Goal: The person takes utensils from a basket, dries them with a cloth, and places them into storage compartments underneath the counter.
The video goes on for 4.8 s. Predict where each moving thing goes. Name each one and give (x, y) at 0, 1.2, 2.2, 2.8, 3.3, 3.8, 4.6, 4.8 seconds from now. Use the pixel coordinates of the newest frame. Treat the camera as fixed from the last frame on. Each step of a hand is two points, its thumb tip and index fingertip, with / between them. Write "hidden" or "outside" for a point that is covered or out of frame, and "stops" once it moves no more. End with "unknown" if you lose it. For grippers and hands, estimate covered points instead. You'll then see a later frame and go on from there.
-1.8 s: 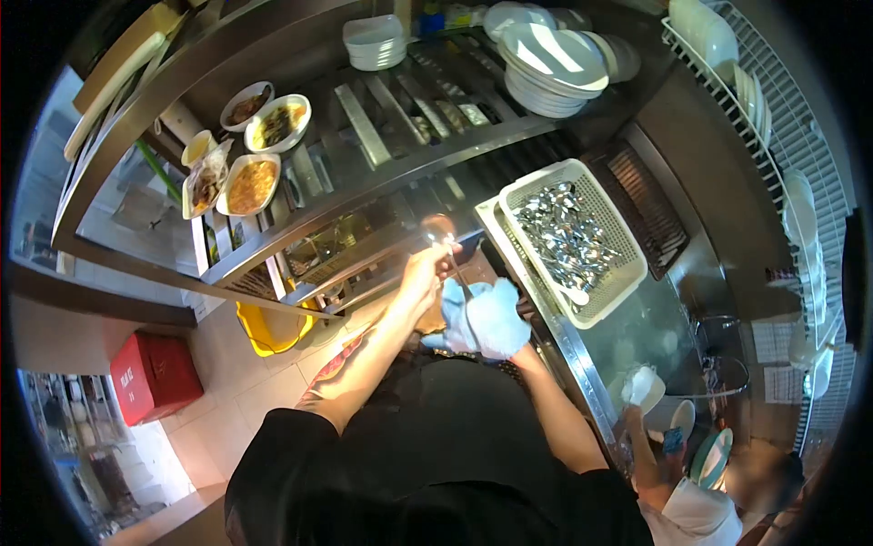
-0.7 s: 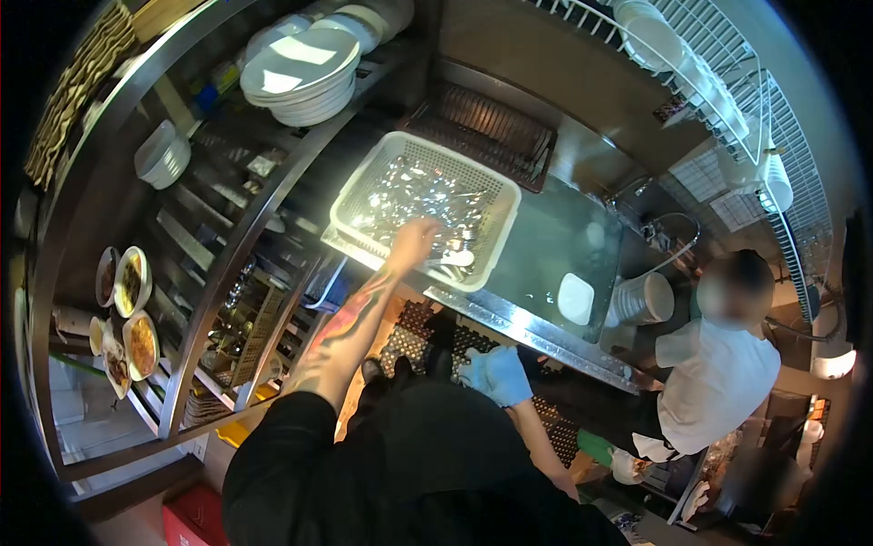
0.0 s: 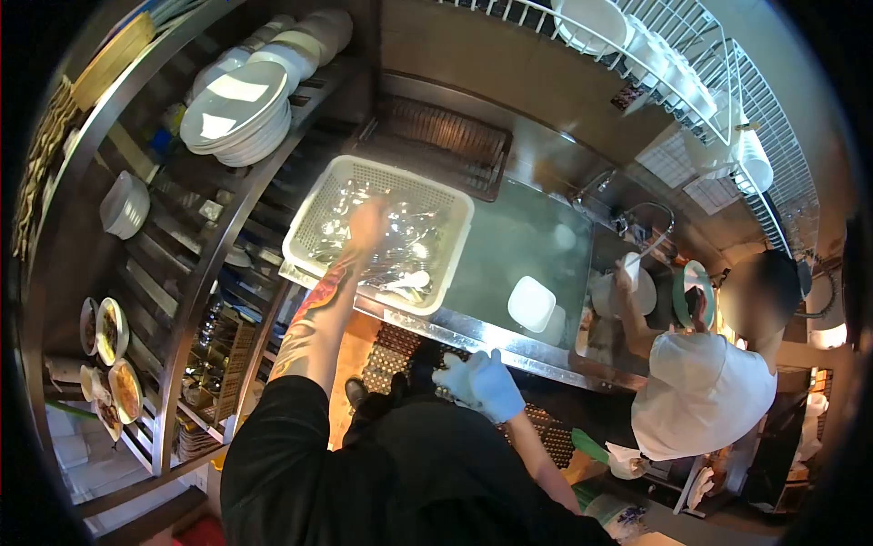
blue cloth: (482, 384) (339, 313) (330, 349) (392, 381) (439, 387) (473, 394) (383, 274) (364, 303)
metal spoon: hidden (321, 331) (293, 311) hidden hidden hidden hidden hidden
metal spoon: hidden hidden hidden hidden hidden hidden (375, 301) (358, 330)
left hand: (389, 207)/(383, 207) (319, 339)/(324, 348) (301, 319)/(311, 313) (199, 362)/(197, 357) (263, 290)/(264, 283) (335, 221)/(332, 221) (374, 302)/(377, 311) (350, 325)/(352, 332)
right hand: (454, 381)/(455, 365) (307, 314)/(311, 303) (302, 336)/(307, 328) (367, 357)/(372, 366) (422, 363)/(420, 367) (452, 390)/(454, 378) (380, 280)/(382, 265) (350, 301)/(340, 286)

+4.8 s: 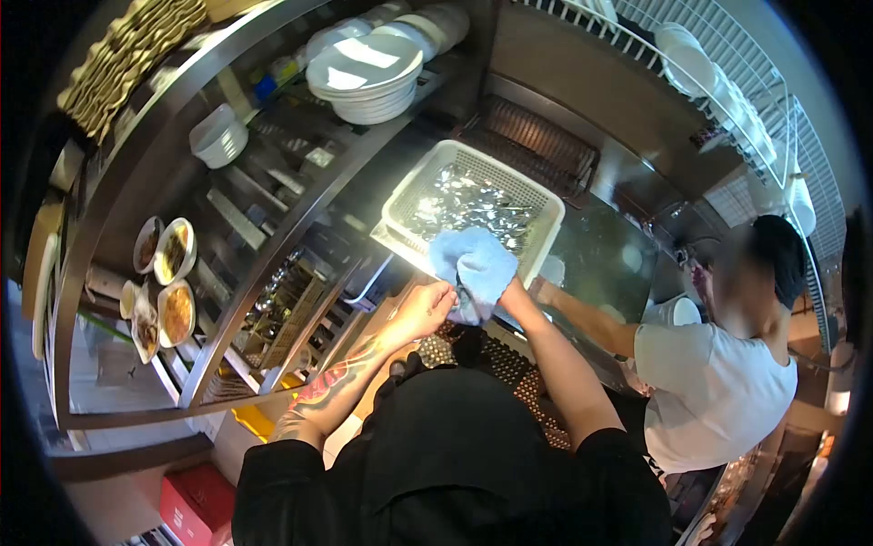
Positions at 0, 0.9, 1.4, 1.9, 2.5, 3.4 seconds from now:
blue cloth: (475, 268) (435, 307) (424, 341) (471, 358) (495, 364) (512, 347)
metal spoon: (461, 292) (405, 274) (330, 294) hidden hidden hidden
left hand: (453, 287)/(451, 295) (401, 272)/(416, 270) (321, 290)/(329, 286) (235, 321)/(233, 314) (427, 227)/(429, 224) (453, 192)/(454, 197)
right hand: (462, 263)/(455, 247) (407, 296)/(416, 296) (399, 329)/(402, 325) (448, 370)/(447, 359) (471, 364)/(464, 349) (496, 333)/(495, 320)

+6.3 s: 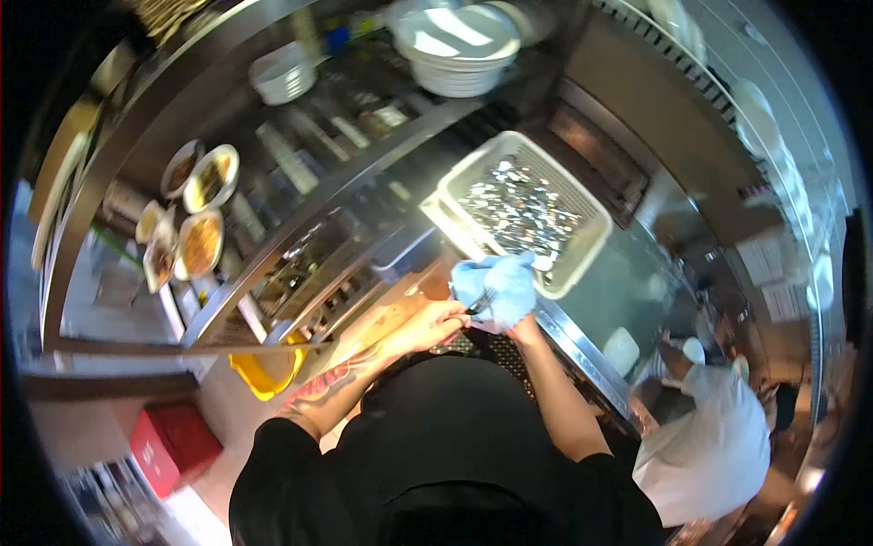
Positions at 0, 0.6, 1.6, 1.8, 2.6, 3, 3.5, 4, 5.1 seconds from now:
blue cloth: (498, 288) (500, 293) (509, 338) (493, 310) (507, 293) (464, 329) (495, 346) stops
bunch of metal cutlery: (473, 307) (337, 310) (320, 280) (452, 287) (466, 276) (423, 298) (262, 317) hidden hidden
left hand: (465, 317)/(468, 324) (339, 305)/(344, 304) (320, 273)/(326, 270) (443, 288)/(457, 294) (458, 275)/(470, 277) (420, 291)/(426, 285) (262, 310)/(262, 311) (264, 271)/(260, 267) (262, 259)/(259, 256)
right hand: (481, 287)/(486, 277) (483, 293)/(484, 285) (495, 321)/(497, 320) (498, 273)/(477, 285) (501, 283)/(503, 281) (445, 320)/(463, 309) (463, 338)/(482, 341) (464, 334)/(473, 342) (467, 327)/(469, 334)

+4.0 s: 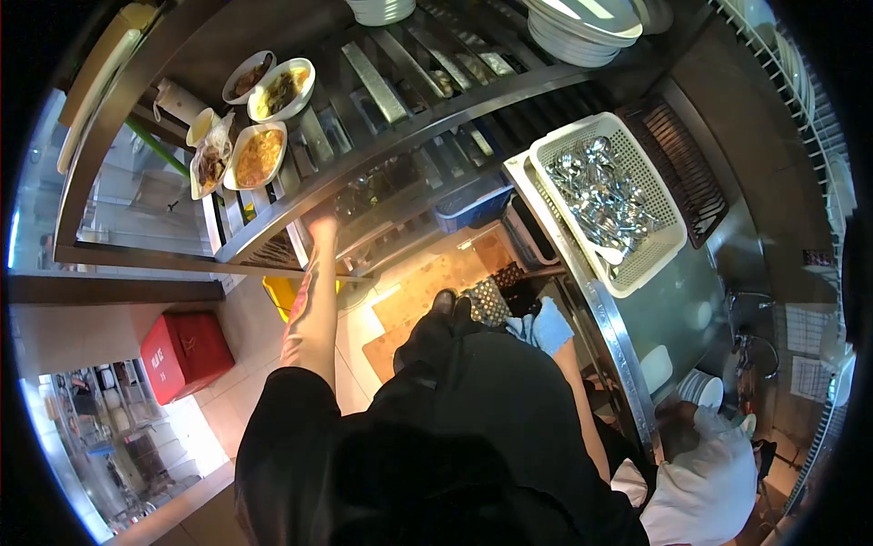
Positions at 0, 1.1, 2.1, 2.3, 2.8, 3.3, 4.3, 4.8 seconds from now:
blue cloth: (546, 328) (543, 329) (549, 333) (548, 335) (548, 330) (546, 330) (552, 337) (560, 343)
left hand: (321, 195)/(317, 190) (321, 182)/(319, 178) (342, 161)/(337, 159) (357, 171)/(353, 169) (339, 186)/(333, 181) (378, 151)/(374, 151) (358, 166)/(358, 158) (498, 182)/(503, 176)
right hand: (523, 308)/(528, 318) (528, 302)/(526, 309) (531, 315)/(536, 320) (539, 316)/(536, 311) (535, 314)/(539, 316) (533, 315)/(541, 313) (535, 323)/(539, 331) (548, 329)/(555, 324)

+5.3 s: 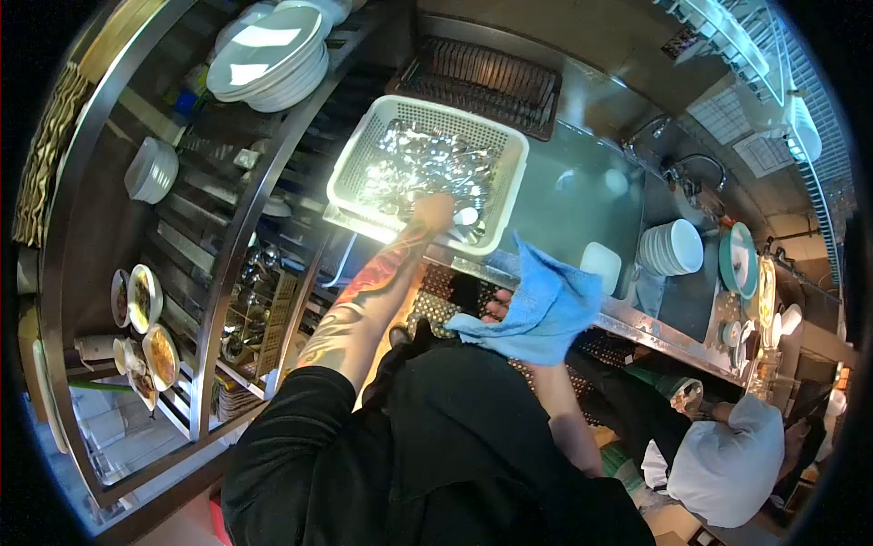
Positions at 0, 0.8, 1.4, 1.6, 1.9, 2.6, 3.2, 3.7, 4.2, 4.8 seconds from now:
blue cloth: (543, 308) (435, 274) (361, 287) (370, 303) (366, 310) (367, 340) (407, 338) (459, 328) (504, 335) (505, 338)
white soup spoon: (462, 216) (430, 289) (350, 312) (353, 331) (354, 317) (331, 346) (236, 388) hidden hidden hidden
left hand: (446, 215)/(446, 211) (433, 298)/(432, 291) (354, 316)/(358, 316) (350, 335)/(350, 338) (349, 328)/(357, 331) (322, 338)/(324, 329) (242, 380)/(242, 374) (327, 287)/(326, 277) (449, 222)/(448, 220) (442, 225)/(444, 222)
right hand: (543, 294)/(516, 279) (425, 293)/(430, 275) (339, 288)/(340, 273) (358, 309)/(349, 300) (358, 320)/(354, 304) (351, 346)/(349, 334) (379, 336)/(390, 337) (431, 336)/(442, 316) (487, 340)/(476, 323) (484, 341)/(467, 325)

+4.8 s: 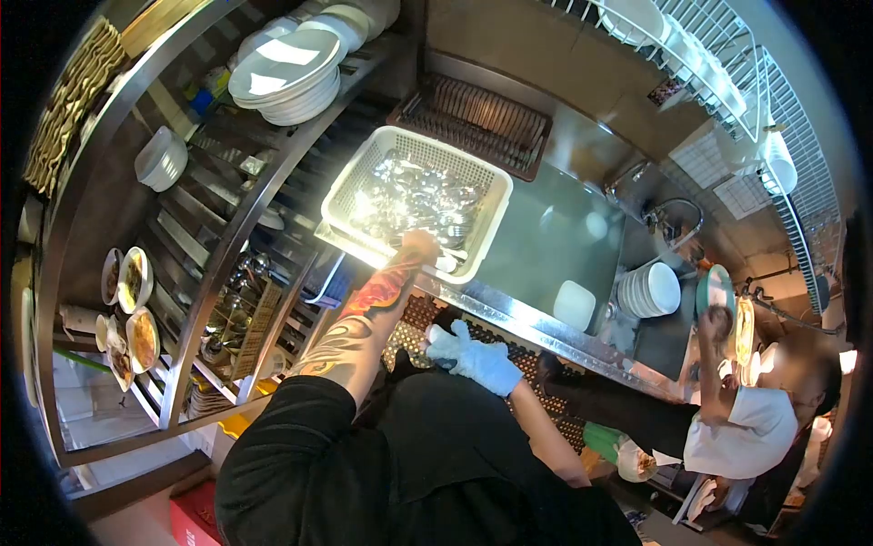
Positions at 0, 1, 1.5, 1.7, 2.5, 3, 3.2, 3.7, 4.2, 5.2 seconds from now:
blue cloth: (475, 359) (405, 290) (370, 295) (356, 299) (371, 353) (409, 350) (443, 357) (507, 355) (506, 358) (482, 329)
white soup spoon: (443, 259) (399, 310) (350, 314) (322, 282) (220, 371) hidden hidden hidden hidden hidden
left hand: (426, 253)/(427, 250) (397, 310)/(395, 313) (348, 319)/(351, 322) (324, 299)/(339, 301) (218, 376)/(224, 375) (261, 345)/(257, 341) (315, 284)/(312, 274) (451, 254)/(452, 250) (443, 258)/(447, 257) (425, 196)/(428, 197)
right hand: (455, 360)/(440, 344) (392, 304)/(399, 290) (348, 302)/(342, 292) (326, 279)/(322, 277) (351, 367)/(358, 365) (395, 340)/(400, 326) (432, 354)/(421, 338) (487, 336)/(478, 322) (473, 356)/(472, 342) (459, 332)/(458, 323)

